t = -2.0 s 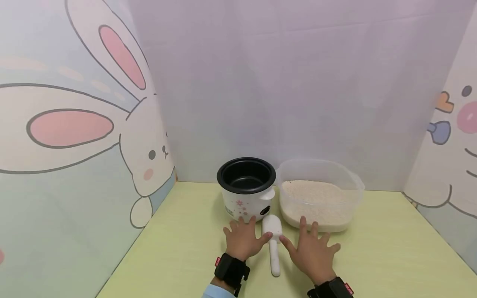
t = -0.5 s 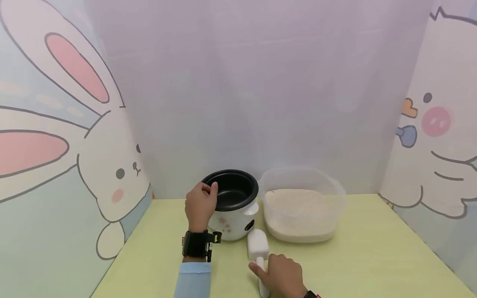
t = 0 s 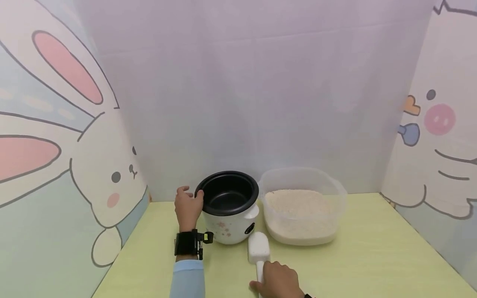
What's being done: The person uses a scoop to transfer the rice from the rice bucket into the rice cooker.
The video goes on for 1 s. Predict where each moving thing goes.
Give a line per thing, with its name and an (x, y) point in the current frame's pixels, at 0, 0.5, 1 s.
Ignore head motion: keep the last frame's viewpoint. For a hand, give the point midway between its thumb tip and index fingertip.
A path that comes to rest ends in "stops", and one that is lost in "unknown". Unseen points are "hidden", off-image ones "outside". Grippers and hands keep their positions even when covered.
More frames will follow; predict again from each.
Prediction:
white plastic rice scoop: (260, 256) (254, 263) (250, 245)
right hand: (263, 280) (278, 275) (277, 254)

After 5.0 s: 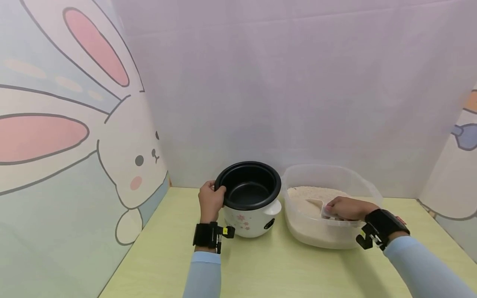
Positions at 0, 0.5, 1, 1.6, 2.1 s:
white plastic rice scoop: (320, 207) (315, 203) (316, 188) (308, 169) (283, 165)
right hand: (327, 213) (326, 206) (325, 196) (312, 180) (291, 179)

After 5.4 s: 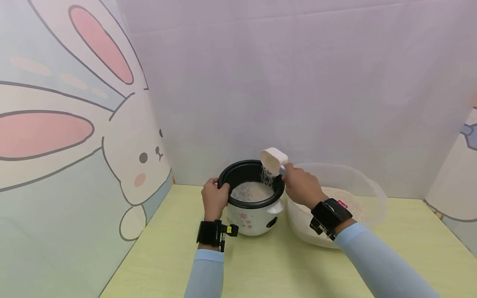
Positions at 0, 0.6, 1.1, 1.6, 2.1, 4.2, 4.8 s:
white plastic rice scoop: (276, 162) (271, 164) (268, 167) (282, 159) (308, 167) (328, 206) (324, 211)
right hand: (287, 174) (286, 175) (285, 178) (298, 171) (324, 180) (341, 213) (334, 218)

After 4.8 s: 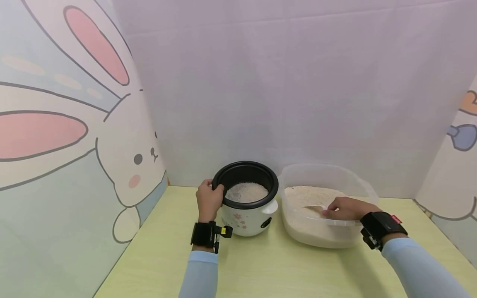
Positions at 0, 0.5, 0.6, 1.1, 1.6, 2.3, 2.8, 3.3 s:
white plastic rice scoop: (317, 211) (316, 212) (316, 212) (316, 211) (314, 204) (316, 184) (313, 166) (304, 154)
right hand: (327, 217) (330, 216) (330, 216) (332, 212) (331, 208) (331, 192) (323, 176) (310, 166)

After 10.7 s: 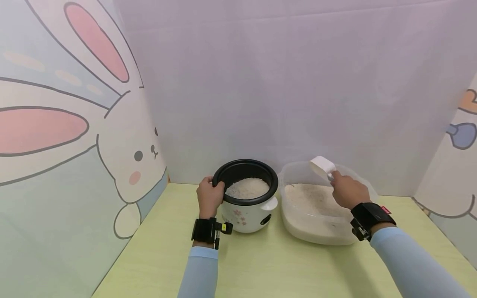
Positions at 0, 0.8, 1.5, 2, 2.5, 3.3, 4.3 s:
white plastic rice scoop: (325, 169) (332, 185) (329, 196) (326, 200) (321, 202) (317, 206) (314, 208)
right hand: (334, 181) (345, 197) (340, 207) (337, 210) (332, 211) (329, 214) (324, 211)

